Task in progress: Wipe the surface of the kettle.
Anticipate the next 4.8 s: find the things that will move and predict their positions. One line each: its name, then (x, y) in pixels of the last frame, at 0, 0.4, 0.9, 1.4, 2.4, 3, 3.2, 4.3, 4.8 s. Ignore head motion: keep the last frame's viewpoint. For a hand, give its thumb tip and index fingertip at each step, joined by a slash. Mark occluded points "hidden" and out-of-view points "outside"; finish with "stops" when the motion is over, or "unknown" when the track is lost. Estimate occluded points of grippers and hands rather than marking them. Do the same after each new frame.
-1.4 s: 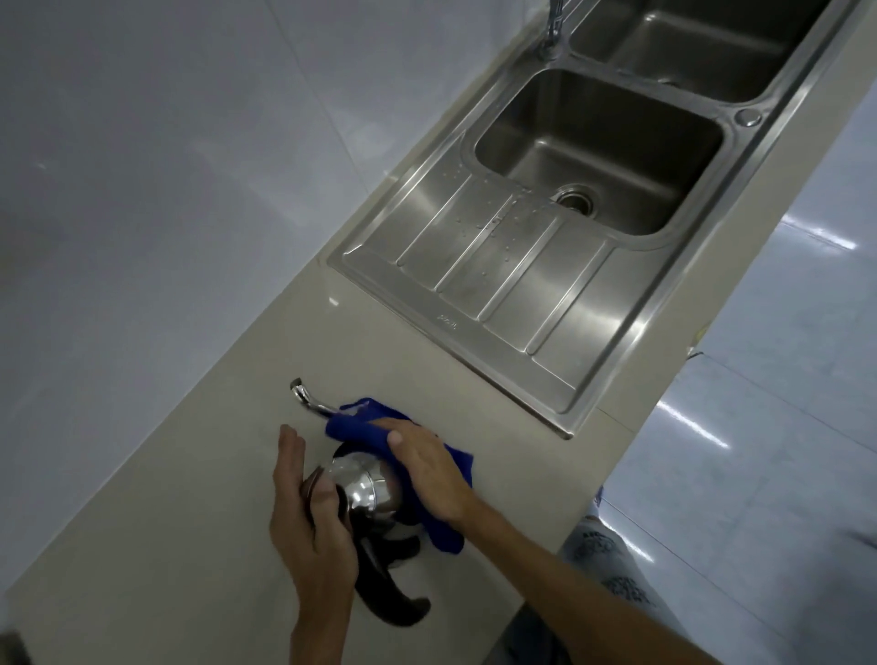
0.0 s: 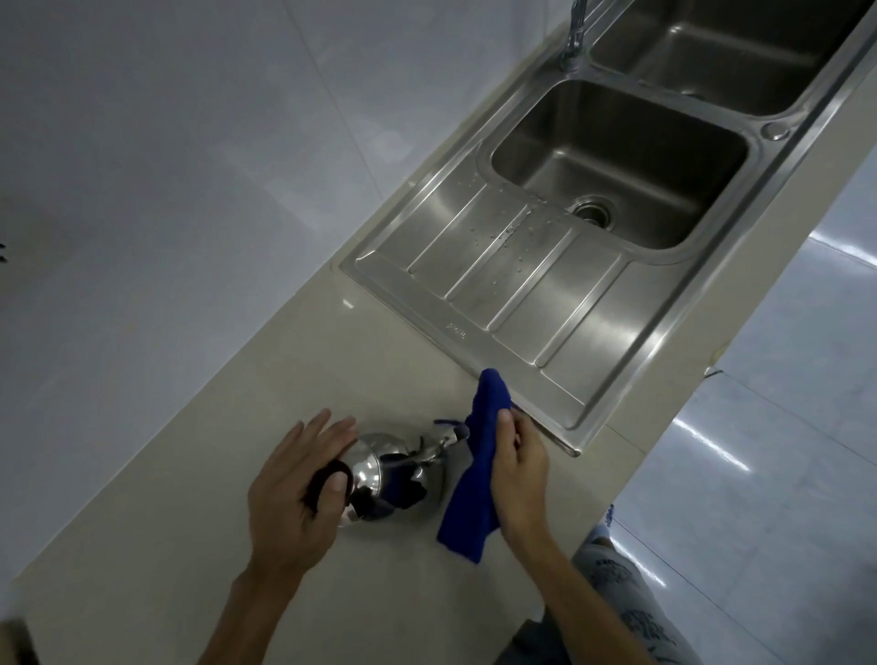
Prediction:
steel gooseneck kettle: (381, 477) (381, 477) (370, 468) (357, 467) (356, 471) (357, 474) (363, 470) (381, 499) (357, 533)
blue cloth: (477, 470) (425, 423) (408, 449) (398, 452) (422, 470) (375, 440) (391, 430) (532, 401) (527, 415)
left hand: (336, 450)/(350, 427) (334, 456)/(316, 429) (330, 438)/(303, 391) (323, 433)/(307, 393) (314, 442)/(298, 396) (317, 437)/(298, 391) (315, 450)/(293, 392) (319, 464)/(323, 440) (282, 509)/(281, 473)
right hand: (500, 415)/(483, 414) (400, 379)/(387, 373) (383, 395)/(364, 401) (376, 397)/(364, 419) (401, 427)/(385, 413) (344, 397)/(335, 413) (352, 392)/(350, 418) (525, 338)/(517, 364) (482, 426)/(473, 393)

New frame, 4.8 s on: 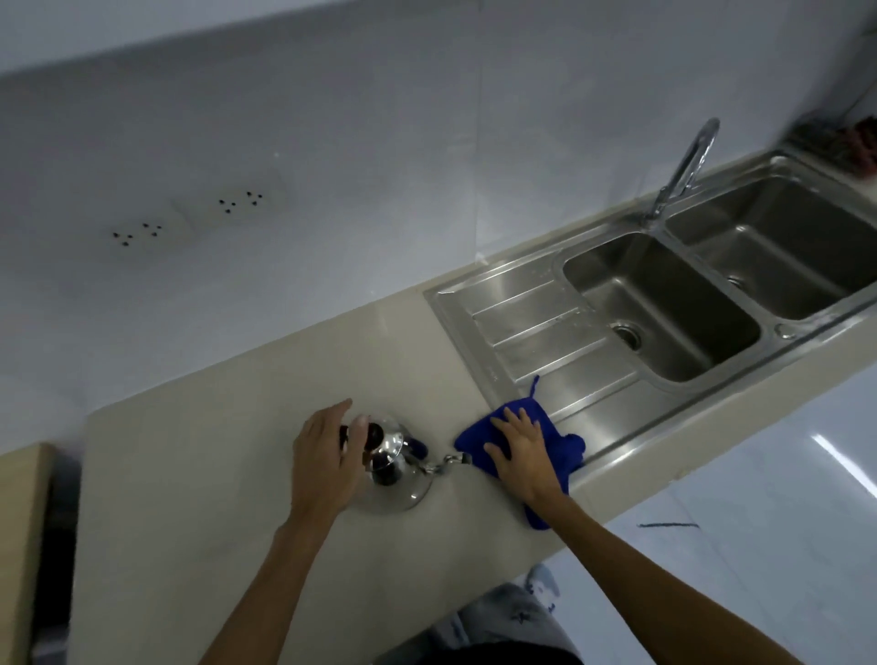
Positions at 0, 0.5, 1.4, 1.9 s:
steel gooseneck kettle: (388, 463) (379, 465) (260, 446) (205, 464)
left hand: (357, 420)/(351, 405) (316, 452)/(323, 420) (189, 470)/(192, 454) (132, 493)/(131, 475)
right hand: (488, 444)/(490, 420) (440, 488)/(444, 472) (332, 426)/(329, 426) (275, 439)/(278, 445)

